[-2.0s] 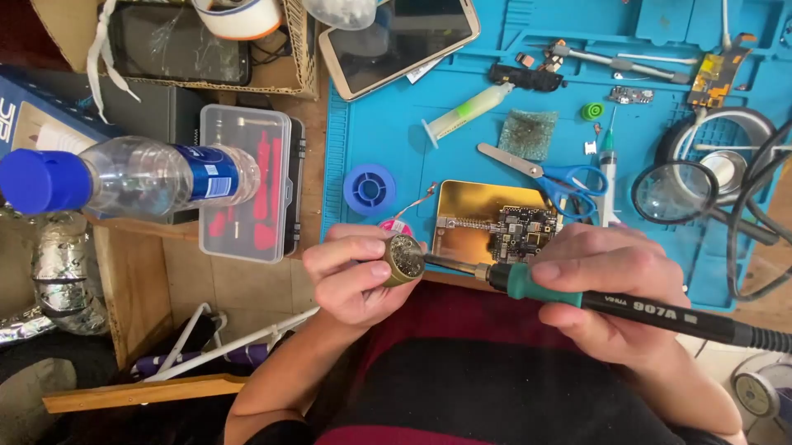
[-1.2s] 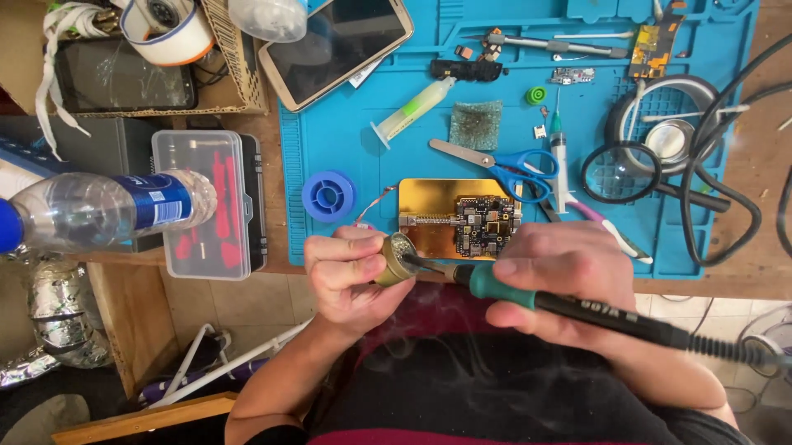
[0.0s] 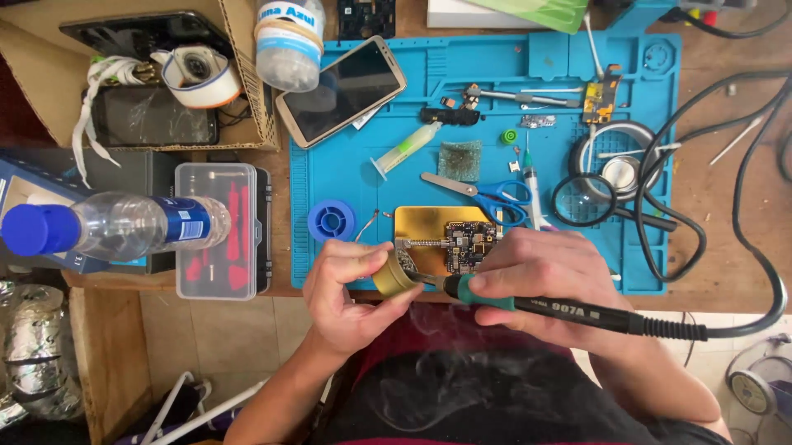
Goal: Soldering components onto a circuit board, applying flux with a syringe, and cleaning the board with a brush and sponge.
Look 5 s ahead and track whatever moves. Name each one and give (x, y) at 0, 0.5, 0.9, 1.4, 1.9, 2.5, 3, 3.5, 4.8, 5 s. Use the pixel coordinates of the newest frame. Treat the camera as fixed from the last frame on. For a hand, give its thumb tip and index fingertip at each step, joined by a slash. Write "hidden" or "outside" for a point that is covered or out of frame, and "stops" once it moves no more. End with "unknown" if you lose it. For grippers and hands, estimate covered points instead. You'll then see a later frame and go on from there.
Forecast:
soldering iron with green grip: (507, 298) (506, 279) (512, 289) (513, 306) (514, 317) (514, 309) (523, 319) (520, 327) (531, 303) (524, 323)
small brass tip-cleaner tin: (395, 272) (392, 274) (404, 283) (409, 286) (410, 296) (405, 299) (407, 292) (405, 296) (389, 298) (389, 280)
left hand: (420, 284)/(379, 255) (418, 295)/(386, 254) (423, 304)/(401, 263) (427, 312)/(407, 271) (428, 325)/(412, 279) (418, 328)/(408, 283) (418, 320)/(406, 274) (414, 324)/(404, 280) (393, 327)/(379, 280) (396, 309)/(375, 265)
right hand: (477, 320)/(477, 290) (481, 298)/(475, 267) (487, 314)/(484, 276) (488, 330)/(487, 292) (496, 338)/(491, 300) (500, 336)/(489, 294) (507, 340)/(496, 303) (505, 350)/(495, 310) (523, 328)/(502, 293) (513, 349)/(495, 309)

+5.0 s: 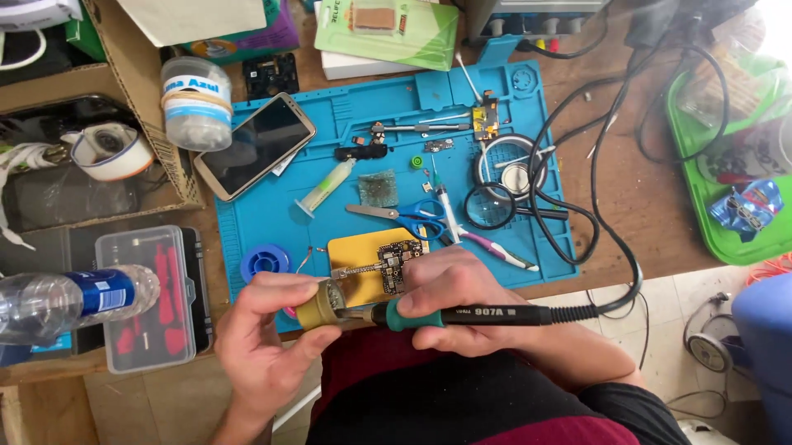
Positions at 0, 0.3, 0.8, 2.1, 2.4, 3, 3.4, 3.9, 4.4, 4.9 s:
soldering iron with green grip: (431, 315) (423, 295) (429, 298) (440, 307) (440, 300) (451, 309) (453, 282) (459, 264) (473, 244) (467, 278)
small brass tip-cleaner tin: (321, 305) (333, 310) (333, 304) (341, 307) (317, 306) (325, 312) (334, 296) (330, 287) (306, 279) (320, 292)
left hand: (330, 331)/(305, 293) (350, 334)/(326, 296) (348, 328)/(329, 291) (358, 334)/(339, 293) (326, 332)/(307, 288) (330, 340)/(320, 290) (350, 324)/(326, 279) (341, 308)/(318, 274) (307, 298)/(298, 257) (316, 316)/(315, 269)
right hand: (424, 340)/(406, 308) (416, 321)/(404, 286) (423, 320)/(410, 289) (429, 327)/(411, 302) (432, 325)/(412, 296) (445, 334)/(422, 305) (457, 300)/(436, 266) (458, 284)/(456, 249) (483, 254)/(469, 230) (468, 296)/(458, 262)

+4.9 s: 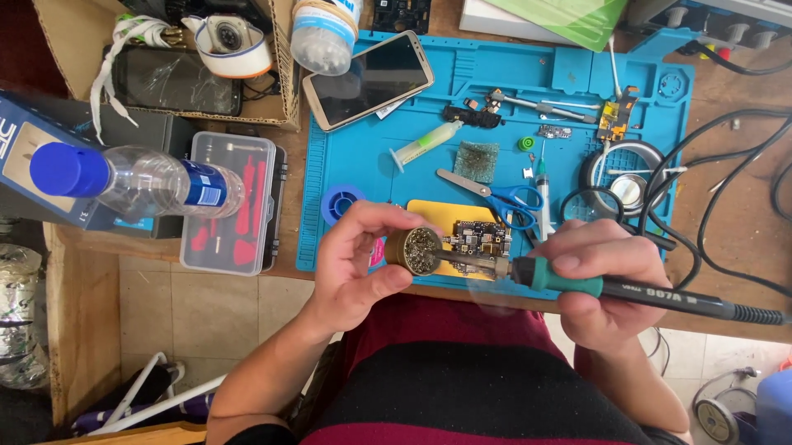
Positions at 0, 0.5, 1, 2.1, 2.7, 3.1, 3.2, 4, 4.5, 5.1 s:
soldering iron with green grip: (577, 282) (572, 285) (545, 273) (535, 272) outside outside outside outside outside (745, 204)
small brass tip-cleaner tin: (415, 250) (413, 248) (418, 245) (421, 248) (401, 209) (400, 195) (402, 191) (389, 199) stops
left hand: (409, 273)/(412, 225) (408, 271)/(412, 224) (417, 270)/(418, 221) (420, 269)/(431, 225) (403, 228)/(391, 190) (418, 213)/(388, 192) (422, 207)/(388, 199) (400, 198)/(409, 180) (408, 197)/(409, 180) (409, 198)/(412, 181)
right hand: (576, 301)/(568, 262) (561, 303)/(555, 269) (523, 291)/(524, 262) (523, 296)/(535, 265) outside outside outside (744, 268)/(753, 258) (741, 263)/(751, 247) (665, 260)/(713, 217)

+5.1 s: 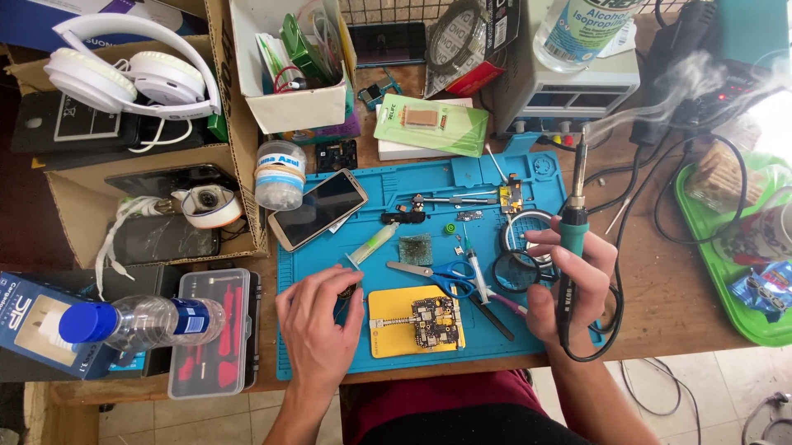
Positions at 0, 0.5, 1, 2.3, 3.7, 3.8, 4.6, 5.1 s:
soldering iron with green grip: (572, 241) (562, 257) (570, 248) (556, 247) (562, 254) (564, 254) (554, 240) (559, 243)
small brass tip-cleaner tin: (344, 289) (345, 291) (341, 290) hidden hidden hidden (329, 278) (329, 278)
left hand: (360, 289)/(359, 275) (358, 285)/(355, 272) (353, 290)/(351, 273) (336, 298)/(356, 273) (356, 288)/(355, 272) (358, 289)/(357, 274) outside/(475, 318) outside/(585, 438)
right hand: (542, 292)/(558, 254) (537, 298)/(551, 276) (528, 291)/(562, 261) (523, 286)/(548, 263) (560, 288)/(567, 273) (561, 286)/(571, 272) (540, 273)/(561, 252) (543, 275)/(564, 256)

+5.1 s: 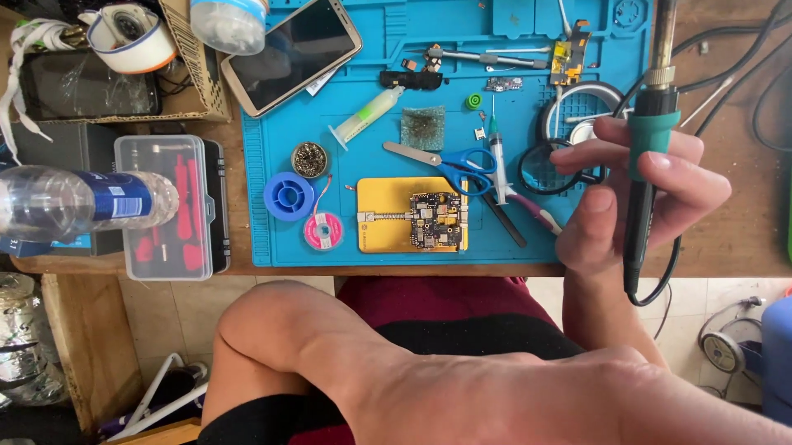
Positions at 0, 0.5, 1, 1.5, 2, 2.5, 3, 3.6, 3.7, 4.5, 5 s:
soldering iron with green grip: (650, 142) (711, 144) (677, 176) (633, 164) (585, 179) (582, 189) (603, 181) (586, 192) (582, 200) (596, 211) (657, 217)
green cleaning sponge: (422, 129) (422, 129) (429, 126) (464, 157) (509, 187) (507, 202) (510, 244) (508, 242) (506, 242) (512, 251) (499, 292)
left hand: outside/(616, 411) (573, 385)/(583, 388) (420, 122)/(420, 102) (461, 153)/(438, 158) (506, 197)/(490, 205) (522, 217)/(501, 219) (511, 246)/(485, 249) (514, 241)/(487, 243) (513, 239)/(491, 241) (529, 252)/(500, 247) (495, 288)/(514, 275)
right hand: (607, 188)/(650, 162) (694, 201)/(711, 167) (703, 224)/(688, 200) (576, 214)/(640, 195) (532, 207)/(592, 206) (530, 211)/(589, 218) (591, 237)/(609, 209) (581, 245)/(597, 218) (590, 251)/(592, 223) (545, 255)/(595, 243) (695, 281)/(670, 225)

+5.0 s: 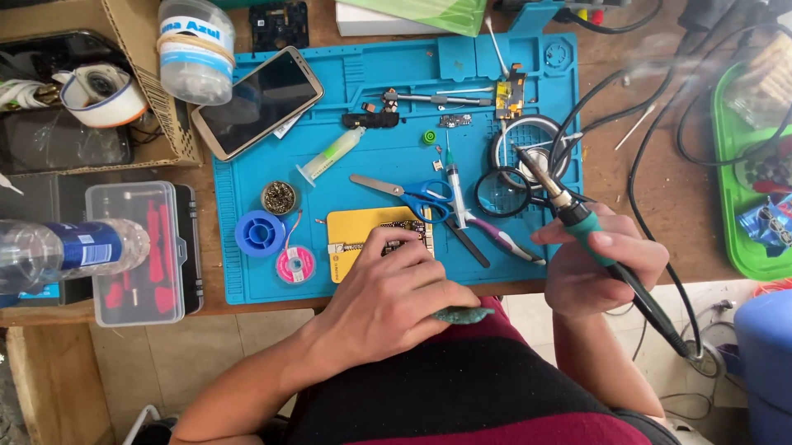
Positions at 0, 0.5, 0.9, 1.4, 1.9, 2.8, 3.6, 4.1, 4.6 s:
soldering iron with green grip: (588, 235) (584, 226) (549, 227) (489, 203) (481, 197) (487, 217) (553, 231) (533, 220) (546, 224)
green cleaning sponge: (463, 314) (461, 256) (394, 232) (359, 228) (350, 216) (363, 211) (408, 261) (408, 264) (415, 251)
clear syringe with teal needle: (455, 195) (455, 195) (455, 195) (449, 193) (451, 190) (455, 204) (439, 238) stops
left hand: (458, 310)/(473, 297) (457, 261)/(464, 244) (386, 226)/(396, 201) (356, 224)/(367, 192) (345, 221)/(365, 195) (369, 235)/(376, 183) (428, 268)/(449, 262) (436, 269)/(443, 248) (429, 264)/(414, 244)
right hand: (624, 290)/(600, 241) (615, 279)/(591, 239) (521, 253)/(514, 251) (442, 233)/(452, 222) (447, 229)/(453, 221) (465, 248)/(457, 244) (472, 302)/(518, 286) (475, 305)/(509, 279) (464, 300)/(514, 283)

